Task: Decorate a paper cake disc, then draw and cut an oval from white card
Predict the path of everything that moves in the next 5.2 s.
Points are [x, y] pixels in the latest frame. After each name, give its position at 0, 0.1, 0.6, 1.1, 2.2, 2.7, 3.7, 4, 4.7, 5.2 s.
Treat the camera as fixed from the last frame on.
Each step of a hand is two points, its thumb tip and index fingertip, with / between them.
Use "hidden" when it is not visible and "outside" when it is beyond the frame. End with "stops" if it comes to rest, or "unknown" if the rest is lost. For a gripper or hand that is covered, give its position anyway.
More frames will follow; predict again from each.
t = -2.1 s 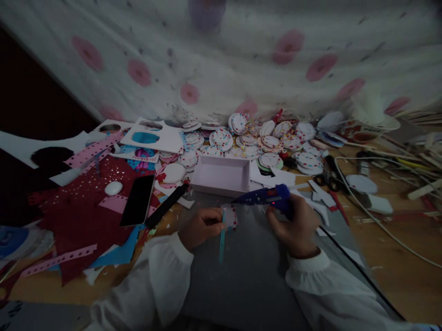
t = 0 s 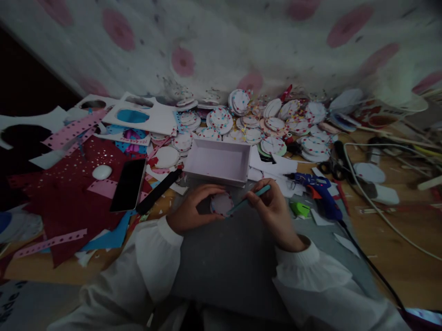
teal tweezers: [250, 198] [249, 198] [249, 198] [250, 198] [252, 196] [255, 187] [260, 191] [259, 196] [256, 200] [267, 187]
beaded paper cake disc: [221, 204] [221, 205] [221, 205] [221, 204] [221, 204] [223, 208] [216, 222] [215, 226] [215, 227] [220, 214]
left hand: [223, 219]/[225, 193] [223, 219]/[224, 193] [223, 218]/[225, 199] [223, 217]/[220, 211] [223, 216]/[218, 212] [221, 214]/[218, 210] [210, 199]/[211, 216] [212, 200]/[203, 219] [214, 201]/[208, 221] [222, 214]/[213, 214]
right hand: [248, 191]/[257, 190] [246, 192]/[256, 191] [246, 191]/[257, 192] [246, 191]/[257, 192] [247, 191]/[257, 192] [257, 187]/[265, 182] [252, 191]/[262, 191] [246, 200]/[258, 198] [243, 203]/[256, 203] [258, 186]/[266, 186]

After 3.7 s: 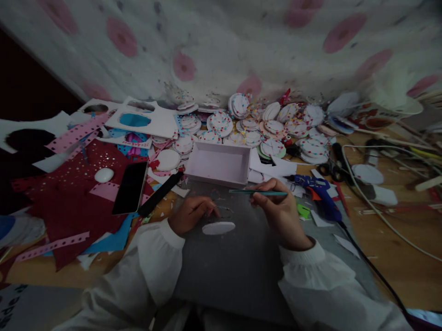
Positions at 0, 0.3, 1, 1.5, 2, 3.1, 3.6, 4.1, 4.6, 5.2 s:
teal tweezers: [261, 193] [260, 198] [257, 202] [267, 189] [266, 190] [253, 196] [253, 196] [268, 195] [265, 193] [253, 198]
shallow pale pink box: [219, 165] [219, 165] [219, 165] [219, 165] [219, 165] [234, 184] [236, 185] [234, 176] [216, 161] [215, 160]
left hand: [212, 202]/[213, 218] [214, 202]/[205, 221] [215, 203]/[210, 223] [223, 216]/[214, 216] [199, 187]/[204, 174] [219, 219]/[221, 203] [220, 224]/[223, 203] [218, 218]/[222, 197] [213, 206]/[214, 182] [220, 209]/[222, 199]
right hand: [253, 193]/[263, 193] [247, 202]/[259, 200] [244, 204]/[257, 204] [259, 188]/[267, 188] [255, 188]/[264, 189] [254, 199]/[248, 202] [255, 196]/[252, 202] [256, 193]/[277, 195] [255, 192]/[276, 192] [246, 198]/[265, 196]

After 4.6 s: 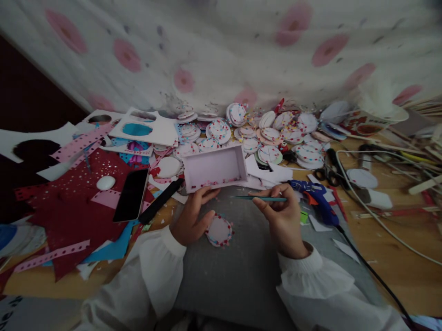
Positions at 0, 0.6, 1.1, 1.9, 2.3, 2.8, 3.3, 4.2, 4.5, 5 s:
teal tweezers: [262, 199] [251, 203] [245, 206] [238, 218] [224, 215] [253, 218] [247, 211] [235, 217] stops
left hand: [213, 212]/[214, 188] [220, 214]/[222, 205] [218, 210]/[219, 210] [213, 206]/[215, 211] [212, 204]/[214, 211] [193, 190]/[197, 194] [204, 198]/[209, 193] [212, 208]/[219, 206] [213, 211]/[220, 210] [208, 208]/[216, 207]
right hand: [253, 198]/[273, 197] [245, 203]/[263, 201] [240, 206]/[257, 204] [241, 220]/[240, 229] [236, 233]/[233, 241] [249, 219]/[254, 229] [244, 215]/[249, 219] [246, 224]/[245, 234] [248, 220]/[249, 231] [237, 221]/[237, 214]

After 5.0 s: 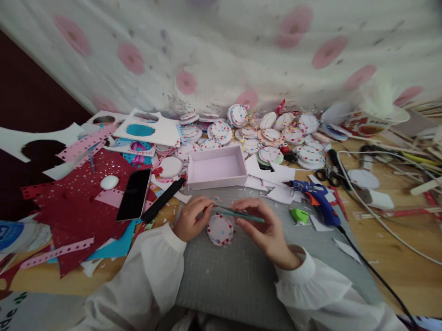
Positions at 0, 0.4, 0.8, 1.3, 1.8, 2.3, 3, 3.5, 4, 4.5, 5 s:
teal tweezers: [238, 215] [237, 215] [226, 218] [225, 223] [239, 217] [252, 205] [243, 208] [239, 226] [251, 215] [240, 230] [253, 217]
left hand: [210, 207]/[217, 206] [209, 208]/[217, 207] [210, 210]/[217, 209] [211, 210]/[217, 213] [204, 202]/[209, 205] [213, 208]/[217, 215] [219, 209]/[220, 210] [216, 208]/[220, 210] [203, 199]/[205, 206] [208, 198]/[206, 209] [216, 212]/[220, 211]
right hand: [238, 219]/[238, 212] [236, 219]/[234, 217] [240, 229]/[229, 231] [238, 242]/[226, 239] [250, 227]/[245, 228] [248, 203]/[255, 199] [238, 212]/[240, 208] [233, 229]/[222, 219] [242, 217]/[236, 217] [234, 233]/[233, 236] [245, 217]/[247, 218]

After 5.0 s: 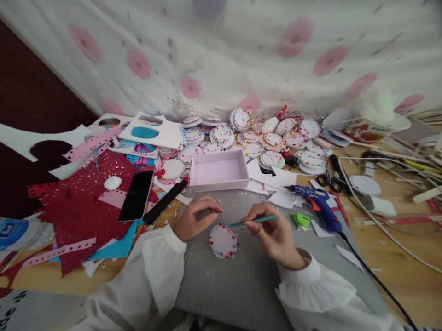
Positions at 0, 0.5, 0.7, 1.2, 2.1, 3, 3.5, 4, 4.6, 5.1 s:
blue hot glue gun: [318, 200] [318, 200] [318, 200] [318, 200] [316, 196] [287, 185] [269, 194] stops
teal tweezers: [254, 221] [251, 219] [254, 217] [257, 217] [206, 213] [216, 205] [221, 208] stops
left hand: [217, 214]/[222, 214] [224, 220]/[226, 221] [224, 218]/[225, 219] [225, 217]/[227, 220] [207, 195]/[208, 203] [218, 204]/[219, 212] [222, 210]/[222, 216] stops
right hand: [247, 220]/[248, 222] [246, 216]/[247, 217] [249, 214]/[250, 216] [249, 214]/[252, 218] [296, 198]/[298, 190] [276, 194]/[297, 185] [266, 203]/[280, 192] stops

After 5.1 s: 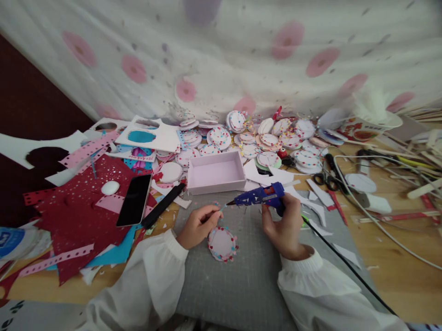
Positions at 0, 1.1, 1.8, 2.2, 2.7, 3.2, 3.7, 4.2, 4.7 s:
blue hot glue gun: [266, 196] [298, 181] [296, 190] stops
teal tweezers: [218, 211] [215, 223] [208, 220] [210, 224] [245, 213] [258, 209] [254, 213] stops
beaded paper cake disc: [222, 245] [222, 245] [222, 245] [222, 245] [222, 245] [220, 236] [218, 228] stops
left hand: [221, 213]/[222, 218] [220, 211]/[220, 218] [210, 201]/[212, 207] [212, 205]/[212, 212] [212, 206]/[217, 205] [229, 260]/[232, 223] [229, 249]/[225, 216] stops
right hand: [265, 205]/[274, 194] [291, 194]/[303, 184] [229, 229]/[218, 228] [209, 229]/[207, 226] [242, 213]/[245, 221] [253, 209]/[259, 212] [249, 213]/[257, 217] stops

